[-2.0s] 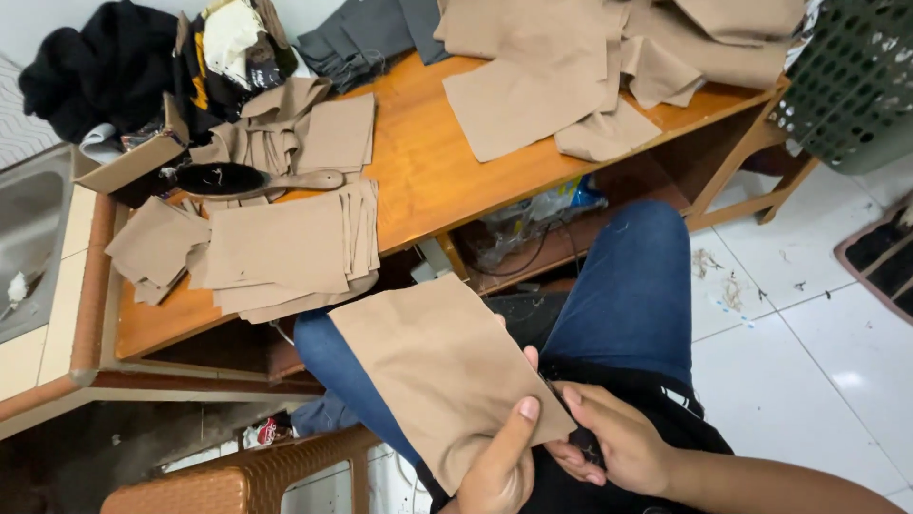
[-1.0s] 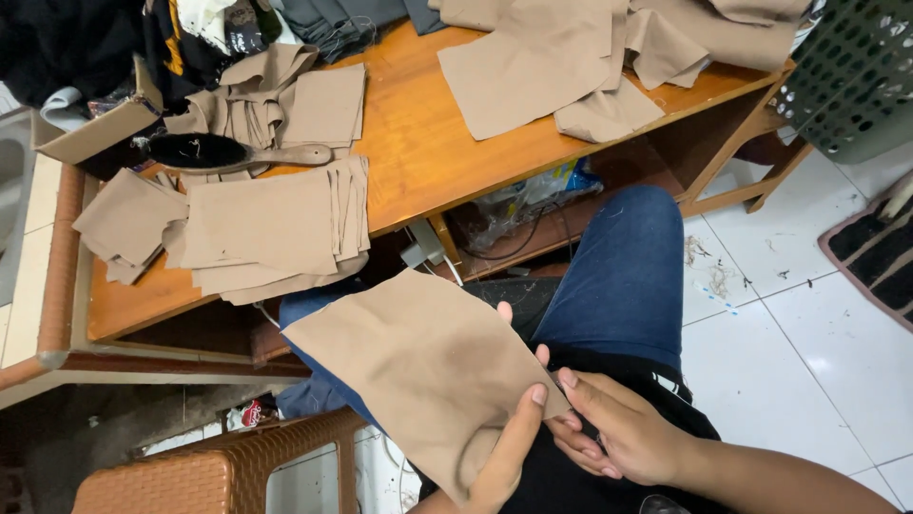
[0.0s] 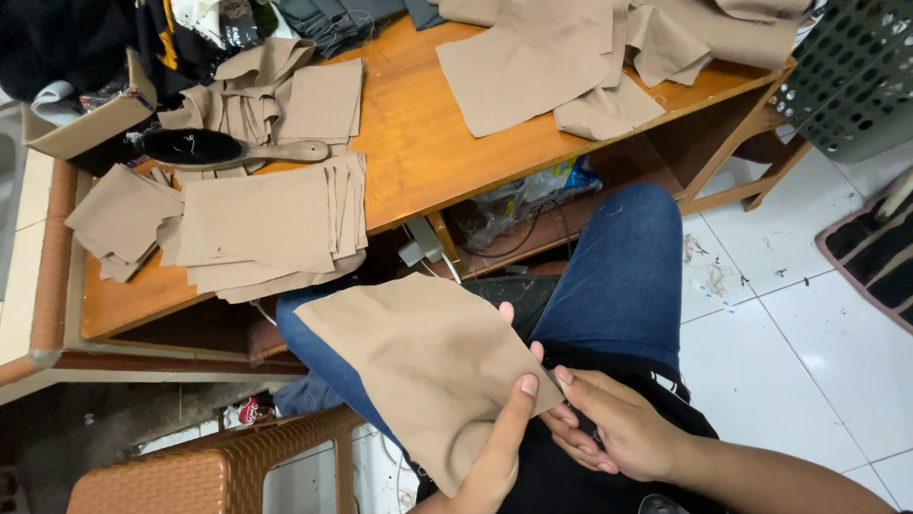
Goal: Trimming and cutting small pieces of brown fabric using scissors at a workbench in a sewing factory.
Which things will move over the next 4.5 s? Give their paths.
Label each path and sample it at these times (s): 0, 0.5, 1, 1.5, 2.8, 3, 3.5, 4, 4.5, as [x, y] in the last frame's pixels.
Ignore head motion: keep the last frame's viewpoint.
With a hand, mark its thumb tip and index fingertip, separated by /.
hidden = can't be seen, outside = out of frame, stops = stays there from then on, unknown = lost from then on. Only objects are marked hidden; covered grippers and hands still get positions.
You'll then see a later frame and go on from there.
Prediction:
brown fabric piece: [431, 374] [431, 375] [430, 373] [430, 372] [446, 371] stops
left hand: [529, 378]/[495, 315] [531, 379]/[494, 316] [532, 377]/[500, 315] [531, 379]/[505, 318] [538, 388]/[517, 323] [535, 386]/[510, 322] stops

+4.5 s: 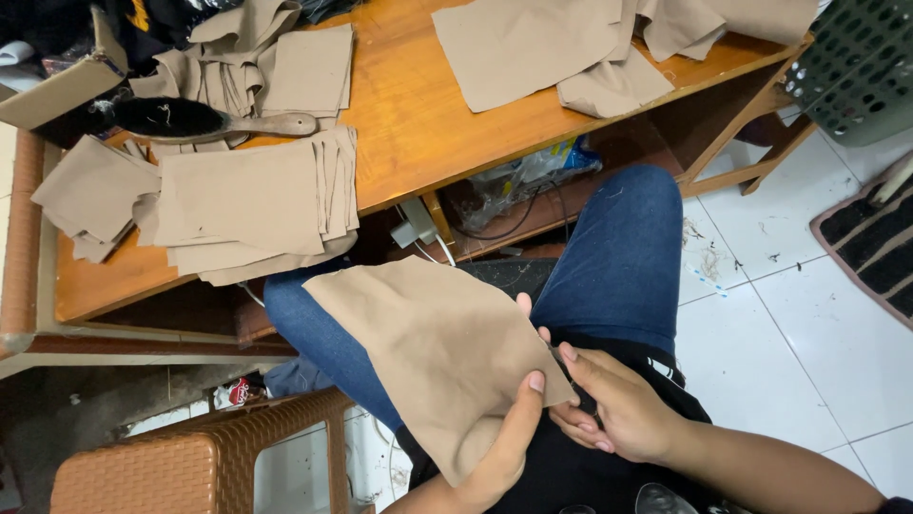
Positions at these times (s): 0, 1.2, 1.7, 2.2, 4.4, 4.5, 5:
brown fabric piece: [445, 357] [460, 358] [459, 359] [457, 360] [456, 351] [457, 352] [450, 337]
black thread snips: [576, 388] [574, 384] [573, 385] [573, 383] [572, 371] [570, 359] [598, 378]
left hand: [533, 375]/[511, 306] [534, 372]/[523, 307] [535, 375]/[523, 310] [535, 376]/[522, 310] outside/[511, 427] [536, 437]/[514, 348] [268, 324]/[260, 298]
right hand: [563, 344]/[573, 407] [565, 338]/[585, 419] [565, 338]/[587, 421] [564, 338]/[584, 423] [572, 343]/[551, 386] [548, 359]/[548, 376] [562, 383]/[586, 401]

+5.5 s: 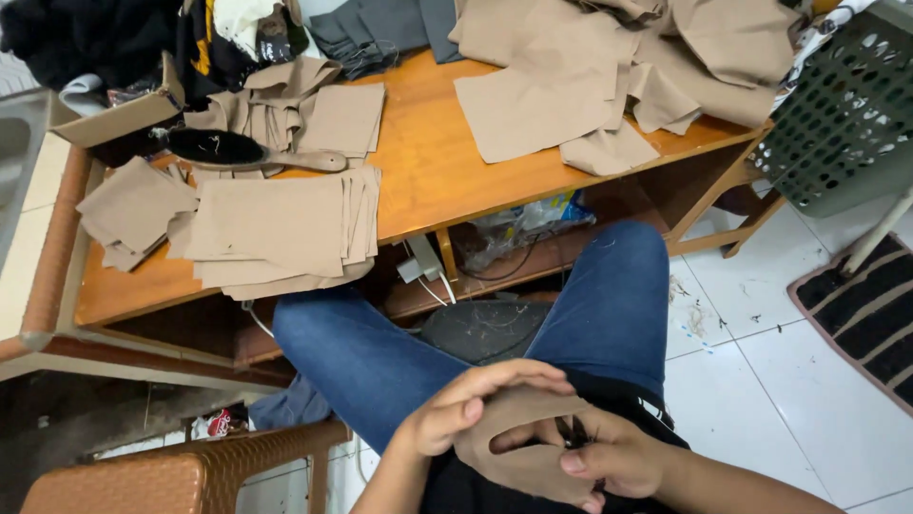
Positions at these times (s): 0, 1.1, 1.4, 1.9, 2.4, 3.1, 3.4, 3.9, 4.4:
brown fabric piece: [522, 448] [493, 410] [478, 408] [490, 408] [493, 414] [499, 416] [504, 418] stops
black thread snips: [575, 435] [600, 431] [586, 432] [584, 416] [574, 415] [578, 422] [573, 430] [569, 425] [563, 419]
left hand: [481, 400]/[560, 372] [465, 357]/[431, 371] [438, 344]/[457, 367] [482, 373]/[454, 364] [486, 355]/[457, 393] [519, 408]/[501, 391] [525, 414]/[473, 375] [523, 404]/[474, 370] [526, 407]/[480, 371]
right hand: [563, 461]/[546, 450] [579, 440]/[593, 446] [556, 438]/[583, 448] [558, 420]/[581, 431] [547, 423]/[573, 445] [573, 390]/[558, 429] [562, 400]/[535, 441] [558, 402]/[526, 440] [556, 399]/[542, 451]

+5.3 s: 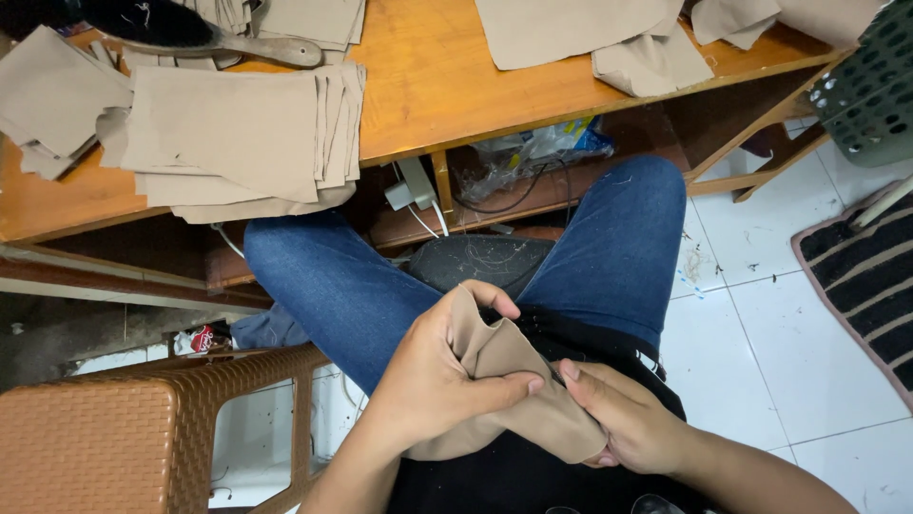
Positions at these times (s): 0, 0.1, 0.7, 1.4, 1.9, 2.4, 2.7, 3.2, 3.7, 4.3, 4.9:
black thread snips: [568, 390] [568, 390] [568, 389] [571, 389] [567, 388] [581, 405] [582, 404] [579, 404] [578, 401] [571, 392] [563, 383]
left hand: [537, 382]/[512, 322] [537, 382]/[511, 322] [538, 381]/[513, 322] [543, 384]/[517, 325] [541, 386]/[518, 326] [541, 387]/[516, 327] [529, 379]/[489, 338] [533, 379]/[479, 344] [538, 384]/[510, 339] [538, 385]/[515, 335] [538, 382]/[514, 332]

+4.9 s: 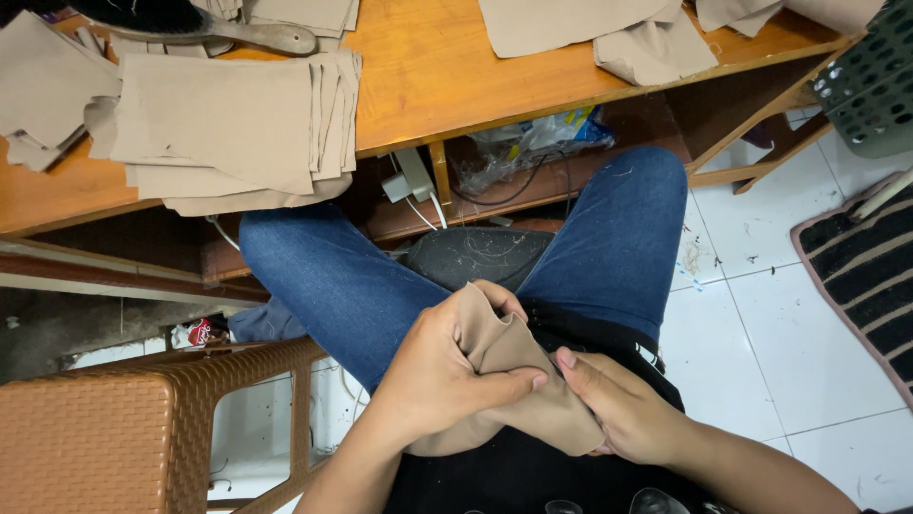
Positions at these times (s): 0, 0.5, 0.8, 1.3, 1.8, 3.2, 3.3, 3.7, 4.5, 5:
left hand: [538, 378]/[514, 327] [542, 378]/[517, 327] [534, 359]/[515, 317] [534, 357]/[512, 312] [542, 361]/[518, 312] [546, 367]/[524, 307] stops
right hand: [564, 354]/[565, 422] [563, 352]/[559, 419] [564, 349]/[560, 415] [568, 348]/[554, 401] [564, 344]/[571, 422] [567, 340]/[570, 408] [566, 341]/[568, 404] [567, 342]/[566, 403] [566, 341]/[557, 397] [569, 338]/[555, 394]

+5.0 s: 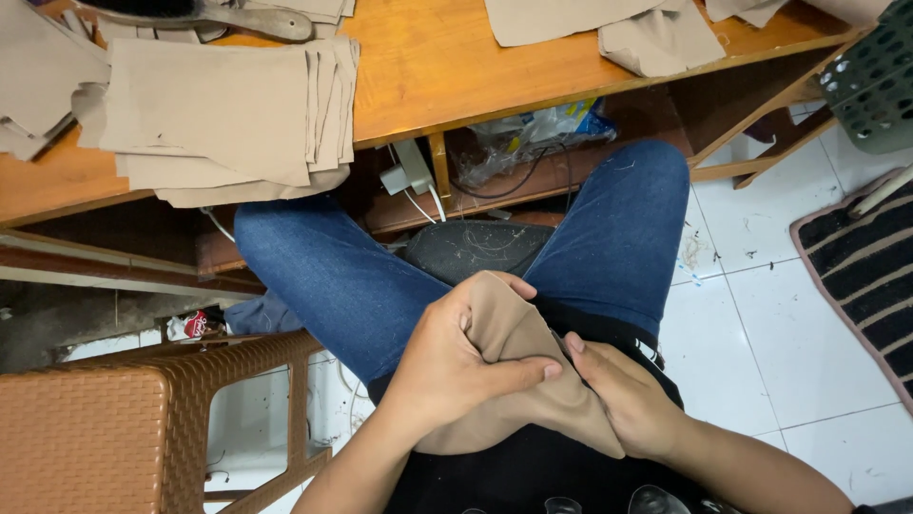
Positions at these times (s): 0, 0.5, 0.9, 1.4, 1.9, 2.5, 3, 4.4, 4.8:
brown fabric piece: [521, 385] [520, 387] [519, 387] [519, 387] [519, 387] [522, 389] [525, 393] [512, 397] [516, 404]
black thread snips: [569, 358] [567, 356] [568, 355] [568, 356] [568, 356] [575, 367] [571, 358] [586, 371] [590, 389]
left hand: [556, 368]/[531, 302] [554, 367]/[531, 304] [555, 368]/[531, 302] [556, 368]/[532, 301] [555, 367]/[531, 302] [559, 372]/[536, 300] [561, 375]/[539, 298] [505, 303]/[497, 346] [547, 375]/[528, 348]
right hand: [571, 335]/[556, 391] [569, 336]/[561, 396] [573, 331]/[569, 394] [573, 334]/[563, 392] [571, 335]/[564, 396] [575, 334]/[570, 390] [572, 329]/[572, 396] [557, 380]/[583, 403] [591, 365]/[547, 371]

